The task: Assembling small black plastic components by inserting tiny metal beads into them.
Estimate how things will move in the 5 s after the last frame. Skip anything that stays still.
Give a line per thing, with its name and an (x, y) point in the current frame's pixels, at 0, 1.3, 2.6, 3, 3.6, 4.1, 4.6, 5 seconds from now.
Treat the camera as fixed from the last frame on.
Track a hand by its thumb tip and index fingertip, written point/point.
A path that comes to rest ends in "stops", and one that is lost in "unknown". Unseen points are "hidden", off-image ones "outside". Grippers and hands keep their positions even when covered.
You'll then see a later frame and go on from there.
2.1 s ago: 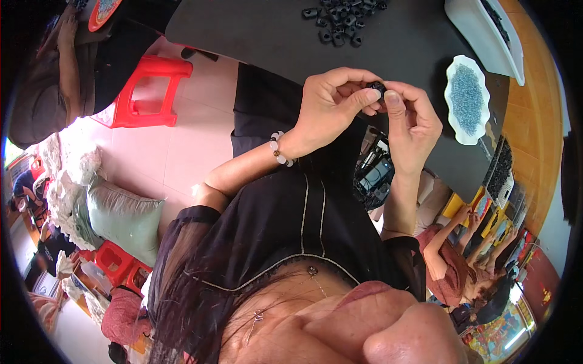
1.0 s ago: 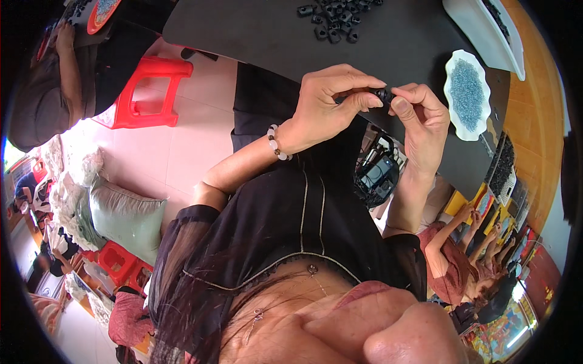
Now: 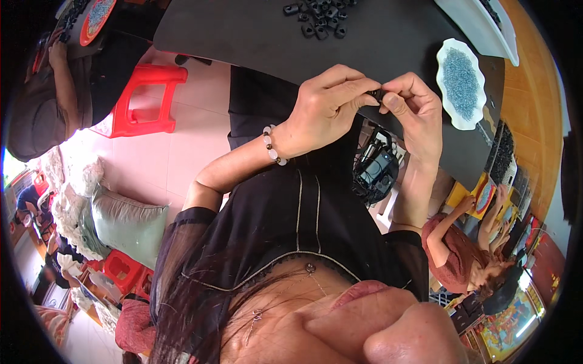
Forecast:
black plastic housing: hidden hidden (342, 31) (368, 50) (374, 74) (379, 77) (391, 91) (389, 101)
small metal spring: hidden hidden hidden hidden hidden (439, 86) (453, 95) (397, 102)
left hand: (366, 97)/(375, 85) (371, 100)/(380, 86) (350, 93)/(360, 89) (343, 64)/(344, 43) (369, 77)/(377, 67) (374, 82)/(380, 72) (384, 95)/(388, 85) (381, 106)/(389, 93)
right hand: (383, 94)/(383, 91) (385, 97)/(384, 97) (346, 37)/(346, 23) (374, 49)/(367, 43) (470, 84)/(469, 75) (444, 89)/(446, 83) (452, 99)/(458, 89) (398, 109)/(407, 92)

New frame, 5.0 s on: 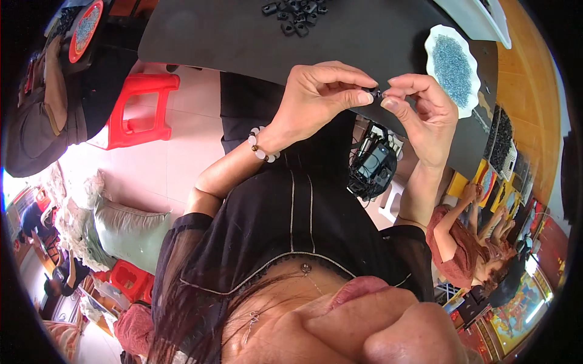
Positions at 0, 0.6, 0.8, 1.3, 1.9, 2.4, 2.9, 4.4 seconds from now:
black plastic housing: (374, 93) (358, 98) (346, 92) (317, 74) (323, 73) (337, 68) (351, 78) (356, 101)
small metal spring: (383, 93) (359, 99) (349, 91) (319, 73) (325, 72) (340, 67) hidden hidden
black plastic plunger: hidden hidden hidden hidden (325, 11) (358, 44) (364, 78) (362, 101)
left hand: (366, 99)/(374, 85) (351, 104)/(357, 90) (340, 99)/(344, 87) (310, 82)/(314, 69) (316, 79)/(320, 66) (332, 76)/(334, 62) (346, 87)/(348, 71) (346, 101)/(352, 92)
right hand: (385, 100)/(393, 81) (360, 105)/(365, 76) (354, 87)/(352, 63) (342, 4)/outside (331, 13)/(328, 3) (363, 44)/(357, 36) (366, 77)/(363, 70) (360, 100)/(364, 98)

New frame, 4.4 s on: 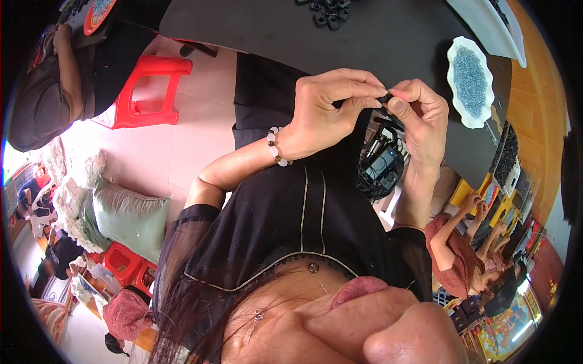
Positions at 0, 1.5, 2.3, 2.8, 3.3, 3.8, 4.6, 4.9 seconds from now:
black plastic housing: (383, 99) (397, 87) (403, 95) (402, 97) (401, 102) (408, 101) (409, 102) (406, 92)
black plastic plunger: (389, 100) (411, 86) (416, 100) (410, 99) (405, 104) (413, 102) (418, 105) (414, 94)
left hand: (373, 98)/(381, 89) (393, 96)/(400, 79) (397, 102)/(407, 88) (395, 101)/(404, 89) (391, 99)/(405, 92) (400, 98)/(412, 91) (401, 106)/(414, 96) (397, 93)/(409, 82)
right hand: (387, 99)/(391, 97) (418, 88)/(415, 80) (422, 101)/(417, 98) (416, 100)/(414, 100) (405, 99)/(409, 104) (418, 102)/(414, 101) (432, 105)/(397, 88) (437, 98)/(405, 85)

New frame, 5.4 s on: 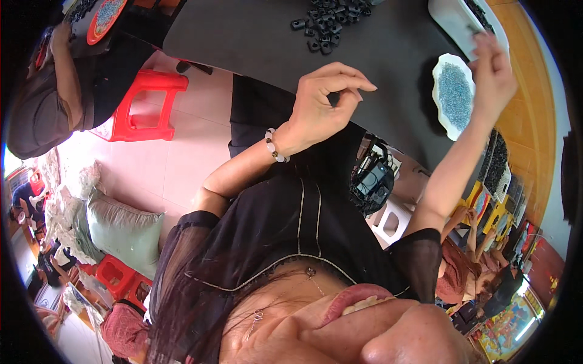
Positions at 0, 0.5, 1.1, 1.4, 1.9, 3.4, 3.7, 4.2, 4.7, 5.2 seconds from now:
pile of black plastic parts: (331, 21) (324, 14) (353, 31) (360, 37) stops
black plastic housing: hidden hidden hidden hidden (379, 54) (382, 100) (379, 94) (372, 88) (384, 96) (409, 100)
left hand: (350, 92)/(371, 90) (313, 49)/(307, 22) (368, 62)/(354, 18) (340, 49)/(344, 23) (343, 73)/(356, 68) (381, 98)/(384, 91) (376, 96)/(381, 86) (370, 91)/(373, 79) (382, 97)/(384, 86) (404, 101)/(410, 94)
right hand: (481, 40)/(482, 33) (366, 10)/outside (385, 41)/(377, 23) (400, 47)/(397, 31) (387, 59)/(386, 48) (456, 98)/(464, 90) (457, 93)/(457, 92) (460, 88)/(460, 89) (461, 85)/(459, 79) (431, 98)/(427, 88)

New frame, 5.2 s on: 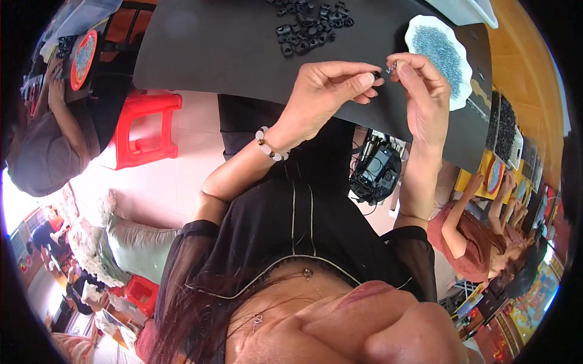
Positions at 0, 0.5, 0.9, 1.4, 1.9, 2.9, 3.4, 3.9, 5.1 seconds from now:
black plastic housing: (375, 76) (358, 83) (344, 90) (325, 84) (332, 84) (342, 106) (341, 101) (351, 113) outside
small metal spring: (391, 68) (361, 82) (346, 90) (327, 84) (335, 84) hidden hidden hidden hidden
black plastic plunger: hidden hidden hidden (335, 35) (351, 80) (349, 106) (347, 100) (359, 114) outside
left hand: (367, 79)/(376, 69) (348, 85)/(357, 76) (336, 92)/(345, 85) (319, 90)/(329, 77) (329, 95)/(334, 77) (334, 107)/(341, 95) (324, 100)/(339, 89) (342, 115)/(352, 101) (322, 86)/(329, 77)
right hand: (400, 68)/(393, 57) (372, 85)/(366, 70) (354, 92)/(346, 76) (340, 40)/(346, 29) (360, 77)/(350, 63) (351, 105)/(354, 105) (345, 100)/(350, 103) (365, 110)/(339, 95) outside

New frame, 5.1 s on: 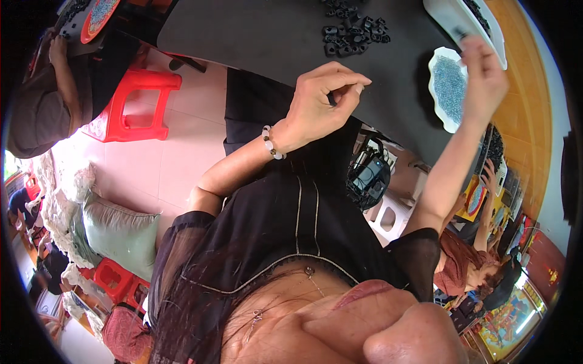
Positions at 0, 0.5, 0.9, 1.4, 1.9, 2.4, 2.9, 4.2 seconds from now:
black plastic housing: hidden (379, 30) (380, 42) (373, 84) (361, 84) (367, 79) (380, 79) (363, 88)
small metal spring: hidden hidden hidden hidden hidden (460, 67) (405, 86) (365, 88)
left hand: (358, 90)/(367, 83) (353, 92)/(363, 90) (359, 83)/(362, 71) (366, 91)/(367, 79) (366, 89)/(366, 80) (372, 86)/(372, 77) (374, 72)/(383, 77) (357, 90)/(365, 85)
right hand: (469, 41)/(467, 36) (386, 37)/(384, 20) (387, 49)/(386, 37) (384, 93)/(383, 83) (462, 65)/(461, 60) (462, 70)/(462, 66) (412, 85)/(412, 78) (401, 52)/(398, 43)

